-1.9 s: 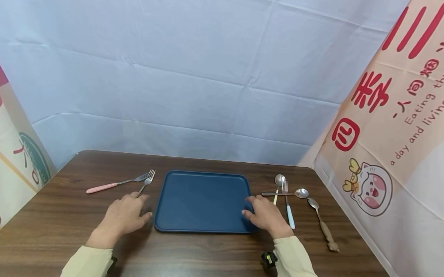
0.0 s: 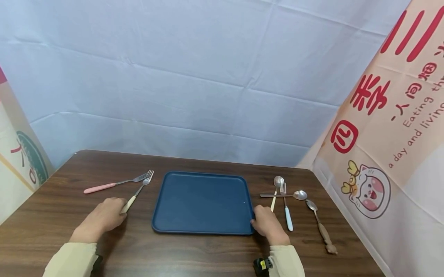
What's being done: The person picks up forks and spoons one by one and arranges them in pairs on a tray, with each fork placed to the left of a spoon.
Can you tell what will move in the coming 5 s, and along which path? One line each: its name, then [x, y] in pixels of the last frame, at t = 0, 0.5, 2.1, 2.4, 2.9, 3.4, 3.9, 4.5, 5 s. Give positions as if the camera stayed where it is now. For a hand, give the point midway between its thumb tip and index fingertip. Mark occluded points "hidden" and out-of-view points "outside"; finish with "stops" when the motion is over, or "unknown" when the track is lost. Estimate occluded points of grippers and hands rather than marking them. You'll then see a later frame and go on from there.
fork with pale yellow handle: [137, 193] [137, 193] [142, 195] [144, 196] [145, 195] [146, 196] [148, 194] [149, 191] [152, 187]
left hand: [130, 212] [128, 212] [128, 214] [128, 216] [133, 217] [137, 216] [141, 215] [140, 214] [146, 209]

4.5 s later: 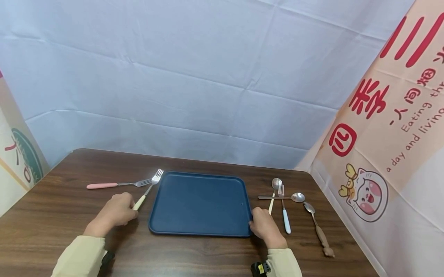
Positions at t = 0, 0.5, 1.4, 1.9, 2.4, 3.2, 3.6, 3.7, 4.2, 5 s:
fork with pale yellow handle: [146, 192] [149, 188] [162, 193] [165, 195] stops
left hand: [137, 215] [142, 210] [157, 214] [162, 215] [165, 216] stops

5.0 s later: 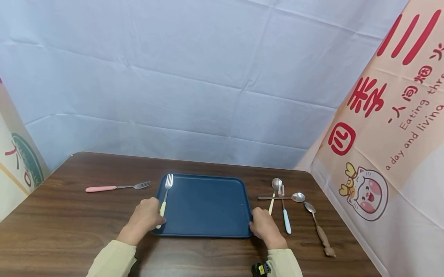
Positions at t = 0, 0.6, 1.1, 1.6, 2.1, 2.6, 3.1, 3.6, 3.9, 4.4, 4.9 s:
long all-metal spoon: [282, 198] [282, 198] [282, 198] [282, 198] [282, 198] [282, 198] [282, 198] [284, 197] [286, 196] [288, 193] [290, 194]
left hand: [166, 218] [171, 217] [167, 216] [165, 215] [157, 216] [156, 219] stops
right hand: [256, 222] [258, 218] [257, 216] [258, 216] [264, 210] [268, 204] [266, 200] [264, 198] [273, 204] [279, 203] [281, 206]

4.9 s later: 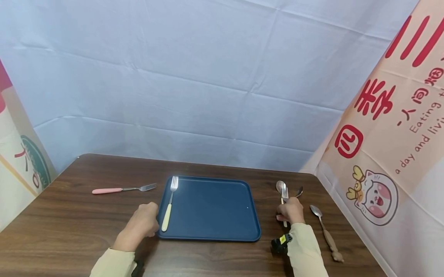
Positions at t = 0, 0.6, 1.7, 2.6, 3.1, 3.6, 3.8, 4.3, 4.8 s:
long all-metal spoon: [296, 197] [295, 196] [289, 192] [266, 195] [252, 197] [239, 201] [235, 202] [224, 204] [210, 204]
right hand: [287, 209] [288, 209] [287, 205] [271, 205] [257, 208] [245, 212] [240, 214] [229, 215] [215, 217]

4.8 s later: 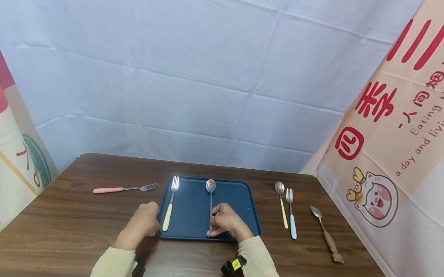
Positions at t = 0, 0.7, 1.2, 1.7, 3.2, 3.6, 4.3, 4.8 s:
long all-metal spoon: [211, 205] [198, 203] [190, 203] [187, 203] stops
right hand: [216, 217] [203, 216] [194, 215] [192, 220] [189, 220] [191, 221] [186, 219] [192, 218]

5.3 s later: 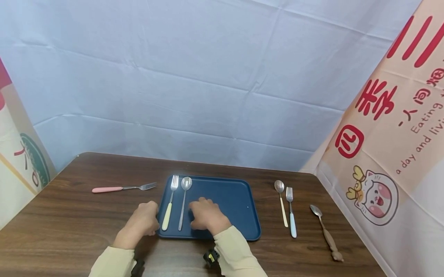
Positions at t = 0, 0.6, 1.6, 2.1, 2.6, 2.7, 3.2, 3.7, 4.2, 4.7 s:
right hand: [197, 216] [216, 213] [241, 211] [253, 211] [267, 212] [270, 213] [280, 216] [288, 217] [290, 219] [293, 222]

